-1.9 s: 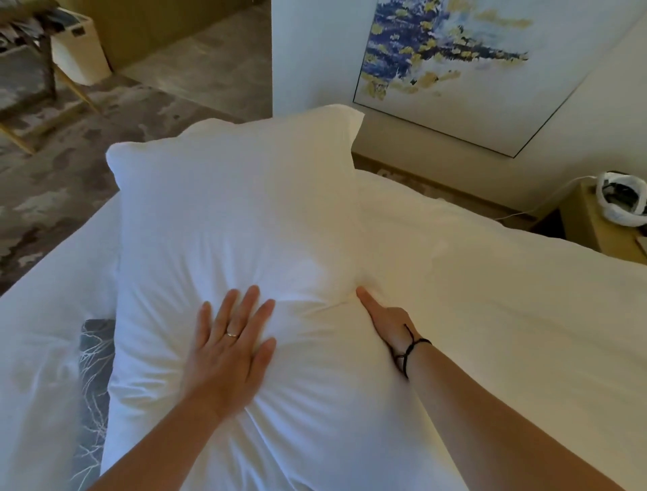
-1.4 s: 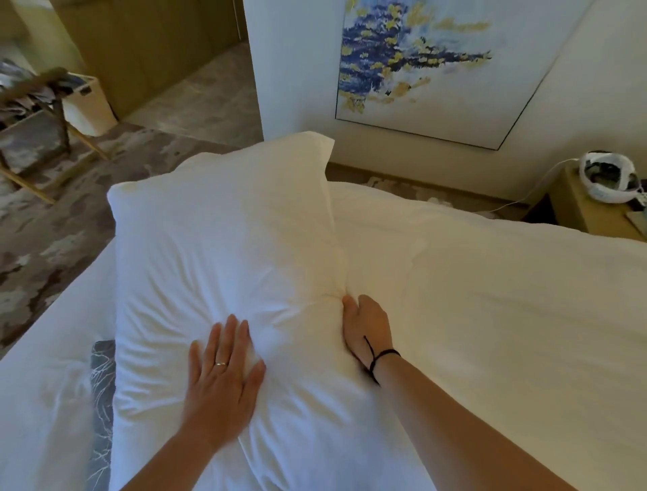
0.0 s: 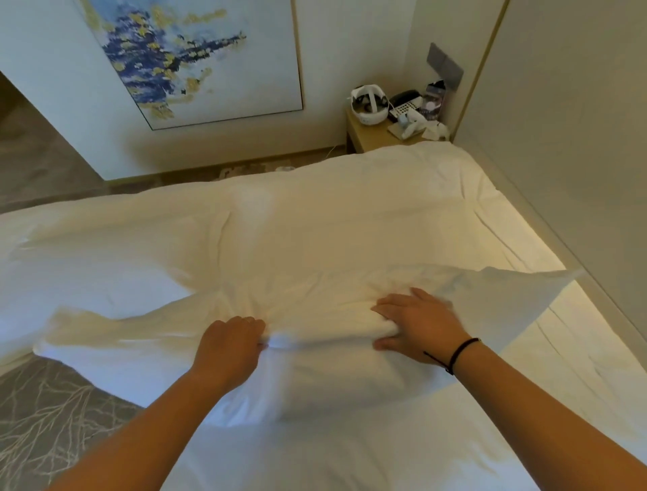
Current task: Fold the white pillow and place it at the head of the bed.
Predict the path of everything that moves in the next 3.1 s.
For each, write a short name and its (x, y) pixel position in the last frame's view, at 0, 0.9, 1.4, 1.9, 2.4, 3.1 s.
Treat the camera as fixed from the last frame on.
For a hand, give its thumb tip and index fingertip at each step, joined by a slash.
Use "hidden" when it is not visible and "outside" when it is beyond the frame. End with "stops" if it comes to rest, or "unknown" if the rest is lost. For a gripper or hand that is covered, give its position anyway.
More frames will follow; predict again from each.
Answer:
large white pillow: (313, 339) (302, 408) (633, 242) outside outside (619, 279)
left hand: (264, 335)/(258, 338) (260, 384)/(259, 384) (498, 126)/(486, 141) outside/(623, 198) (617, 279)/(586, 252) (311, 401)/(316, 396)
right hand: (373, 344)/(371, 305) (398, 370)/(412, 376) (643, 222)/outside outside outside (420, 368)/(413, 354)

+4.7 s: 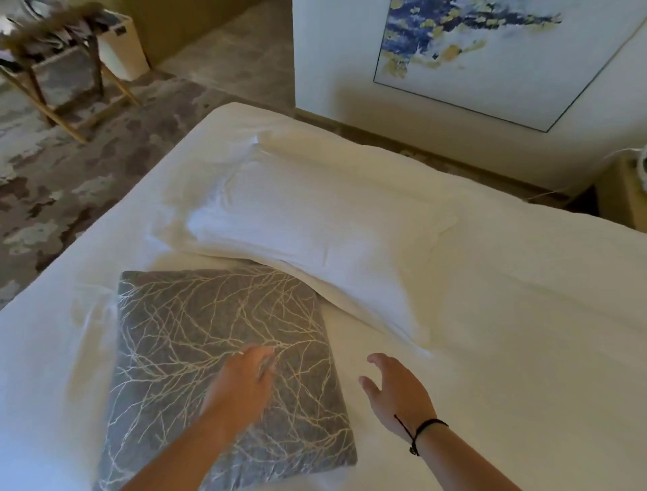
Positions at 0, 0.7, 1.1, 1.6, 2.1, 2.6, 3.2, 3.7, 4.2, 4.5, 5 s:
smaller white pillow: (313, 233) (291, 220) (300, 218) (334, 241) outside outside outside (483, 455) (480, 459) (577, 472) outside
left hand: (272, 364)/(275, 350) (298, 292)/(293, 273) (301, 296)/(302, 272) (348, 301)/(370, 277) outside outside/(623, 468) outside/(599, 486) outside/(573, 461) (573, 458)/(572, 466) outside outside
right hand: (360, 373)/(366, 355) (356, 288)/(361, 270) (365, 282)/(358, 277) (439, 343)/(453, 357) outside outside outside outside outside outside outside

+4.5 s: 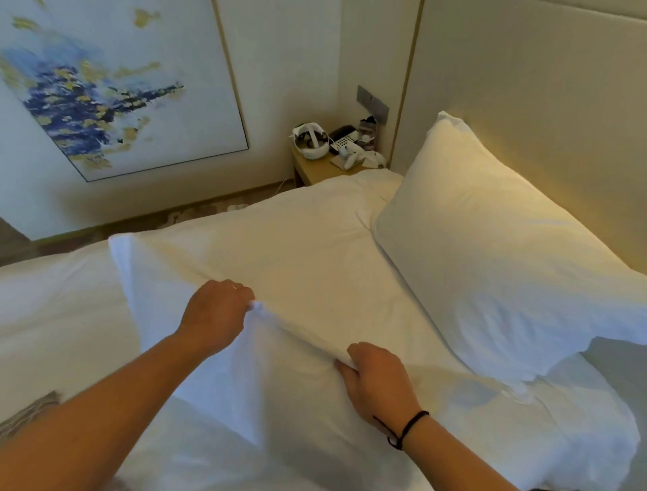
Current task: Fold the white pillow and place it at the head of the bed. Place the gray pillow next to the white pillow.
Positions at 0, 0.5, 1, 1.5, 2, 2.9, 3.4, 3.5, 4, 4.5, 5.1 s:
smaller white pillow: (288, 370) (401, 289) (413, 280) stops
gray pillow with branch pattern: (25, 415) (25, 415) (25, 415) (25, 415) (25, 415) outside (279, 276) (337, 261) (369, 269) (351, 267) (351, 267)
left hand: (244, 300)/(248, 302) (434, 293)/(410, 265) (363, 329)/(363, 329) outside/(116, 478) outside outside (339, 359)/(261, 304) (392, 347)/(334, 286) (450, 342)/(415, 299) (477, 340)/(473, 332) (513, 299)/(515, 291)
right hand: (336, 356)/(355, 375) (464, 295)/(478, 281) (424, 320)/(431, 299) (243, 420)/(239, 416) outside outside (307, 296)/(332, 302) (380, 266)/(404, 269) (462, 323)/(462, 294) (525, 360)/(518, 347) (605, 318)/(599, 306)

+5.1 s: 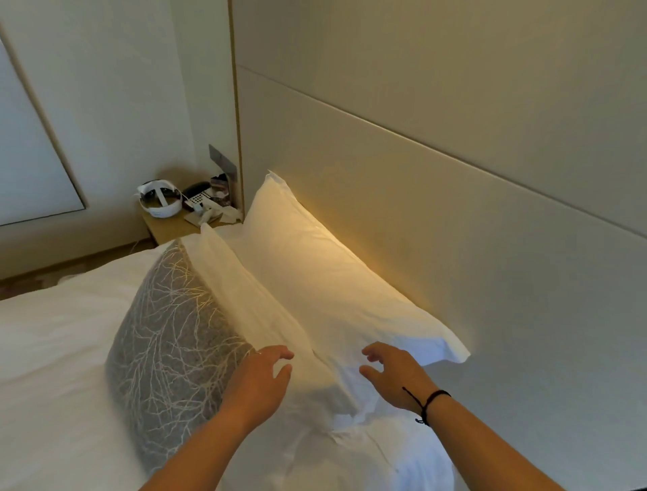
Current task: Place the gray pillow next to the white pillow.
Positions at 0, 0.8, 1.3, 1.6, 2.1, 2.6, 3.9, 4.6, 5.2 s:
large white pillow: (334, 283) (312, 287) (310, 282) (311, 287) (328, 281) (338, 285) (330, 279) (300, 270) (294, 250)
left hand: (288, 363)/(293, 352) (331, 253)/(335, 254) (318, 252)/(333, 239) (314, 251)/(308, 255) (310, 223)/(313, 224) (380, 276)/(376, 275) (375, 244)/(376, 247) (312, 217)/(310, 216) (311, 191)/(309, 192)
right hand: (361, 364)/(363, 350) (354, 273)/(362, 283) (353, 283)/(366, 288) (356, 284)/(366, 289) (365, 252)/(374, 260) (415, 290)/(435, 294) (378, 250)/(381, 248) (327, 226)/(328, 225) (335, 221)/(326, 220)

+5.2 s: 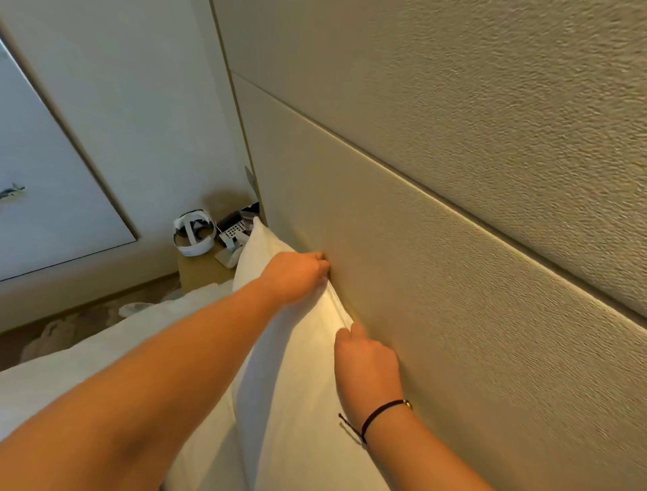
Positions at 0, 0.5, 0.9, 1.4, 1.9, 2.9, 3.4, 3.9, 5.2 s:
large white pillow: (298, 370) (287, 361) (294, 363) (309, 400) (348, 461) stops
smaller white pillow: (207, 450) (207, 450) (207, 450) (207, 450) outside outside outside outside outside
left hand: (325, 276)/(323, 274) (271, 234)/(276, 230) (284, 248)/(281, 228) (214, 386)/(221, 370) (206, 449)/(218, 438) outside outside outside (199, 371)/(196, 361)
right hand: (356, 354)/(341, 349) (359, 353)/(341, 349) (359, 392)/(347, 383) (326, 386)/(320, 384) outside outside outside outside outside/(214, 483)

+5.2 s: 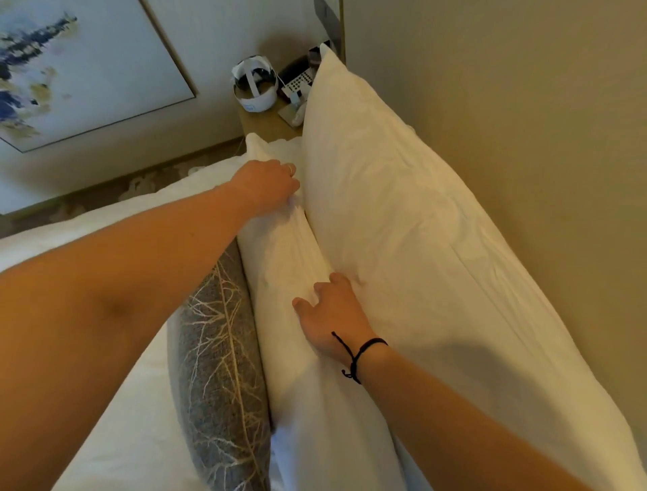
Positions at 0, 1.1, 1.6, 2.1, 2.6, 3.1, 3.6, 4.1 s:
smaller white pillow: (303, 314) (301, 306) (323, 323) (331, 314) (359, 288) stops
gray pillow with branch pattern: (217, 364) (217, 364) (217, 364) (217, 364) (211, 355) (249, 346) (260, 333) (229, 345)
left hand: (291, 197)/(287, 190) (310, 250)/(314, 219) (320, 327)/(301, 288) (271, 359)/(270, 331) (178, 369)/(172, 352) (202, 329)/(208, 319) (216, 324)/(228, 315) (327, 424)/(232, 370)
right hand: (297, 294)/(316, 289) (281, 374)/(325, 311) outside/(370, 426) outside (175, 398)/(197, 324) (246, 366)/(236, 312) (255, 355)/(248, 304) outside

